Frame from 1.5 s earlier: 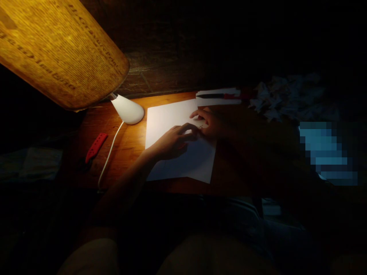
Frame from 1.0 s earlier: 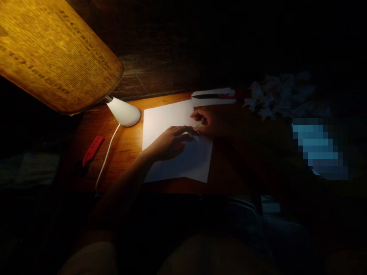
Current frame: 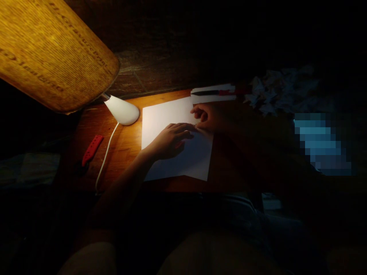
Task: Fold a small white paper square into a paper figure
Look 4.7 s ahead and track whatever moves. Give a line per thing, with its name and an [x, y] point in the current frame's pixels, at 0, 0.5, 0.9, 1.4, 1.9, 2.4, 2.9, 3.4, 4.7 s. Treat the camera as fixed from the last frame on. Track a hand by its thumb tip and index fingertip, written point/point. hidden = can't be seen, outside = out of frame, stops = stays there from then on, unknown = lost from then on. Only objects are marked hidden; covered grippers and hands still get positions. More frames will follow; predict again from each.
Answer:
small folded white paper: [196, 126] [196, 126] [196, 126] [195, 126] [194, 126] [195, 126] [196, 127] [196, 127] [184, 130]
left hand: [181, 143]/[193, 141] [182, 143]/[193, 141] [182, 142]/[193, 140] [181, 141]/[193, 140] [180, 141]/[194, 140] [180, 141]/[192, 142] [181, 140]/[193, 142] [182, 140]/[193, 143] [184, 131]/[177, 132]
right hand: [196, 128]/[190, 116] [196, 128]/[190, 115] [195, 127]/[190, 116] [193, 129]/[189, 116] [194, 129]/[189, 117] [189, 132]/[189, 117] [193, 134]/[188, 118] [193, 136]/[188, 118] [186, 131]/[187, 124]

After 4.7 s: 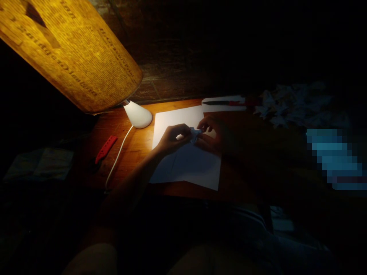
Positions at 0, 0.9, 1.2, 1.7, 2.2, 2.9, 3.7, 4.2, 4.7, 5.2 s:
small folded white paper: [195, 135] [190, 132] [190, 131] [190, 131] [193, 133] [196, 129] [196, 130] [196, 128] [197, 131] [196, 128]
left hand: [195, 137]/[188, 137] [198, 134]/[190, 135] [198, 133]/[191, 134] [198, 134]/[192, 135] [199, 135]/[193, 137] [199, 135]/[194, 135] [198, 135]/[192, 135] [198, 131]/[194, 134] [200, 137]/[198, 138] [195, 131]/[194, 129]
right hand: [197, 136]/[198, 130] [196, 133]/[192, 131] [197, 133]/[197, 134] [198, 135]/[198, 135] [197, 133]/[202, 130] [196, 133]/[200, 133] [196, 135]/[199, 133] [199, 130]/[199, 131] stops

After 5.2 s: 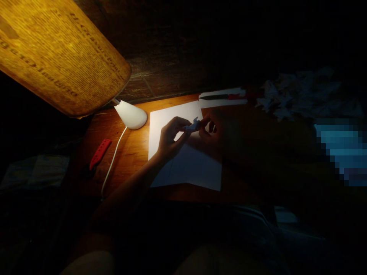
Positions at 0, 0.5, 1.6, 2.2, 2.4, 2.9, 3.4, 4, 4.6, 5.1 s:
small folded white paper: [193, 127] [194, 129] [192, 128] [192, 130] [192, 130] [192, 130] [191, 129] [193, 131] [192, 131] [192, 134]
left hand: [192, 130]/[191, 127] [190, 130]/[188, 129] [190, 132]/[191, 126] [191, 134]/[192, 132] [190, 134]/[191, 132] [191, 133]/[190, 132] [192, 133]/[191, 132] [192, 134]/[193, 133] [191, 136]/[189, 130] [196, 136]/[186, 130]
right hand: [197, 127]/[202, 129] [198, 127]/[202, 130] [194, 129]/[198, 131] [192, 131]/[196, 133] [194, 131]/[196, 132] [194, 131]/[194, 134] [195, 131]/[192, 134] [195, 127]/[196, 127] stops

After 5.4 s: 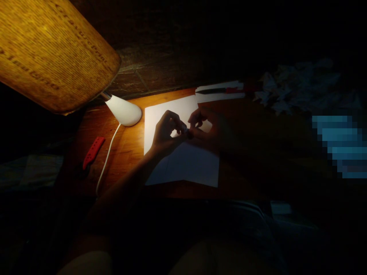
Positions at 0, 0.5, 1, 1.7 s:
left hand: [195, 135]/[179, 126] [193, 134]/[184, 135] [189, 140]/[183, 140] [192, 142]/[181, 142]
right hand: [190, 131]/[190, 127] [188, 132]/[192, 122] [189, 137]/[192, 136] [187, 137]/[192, 138]

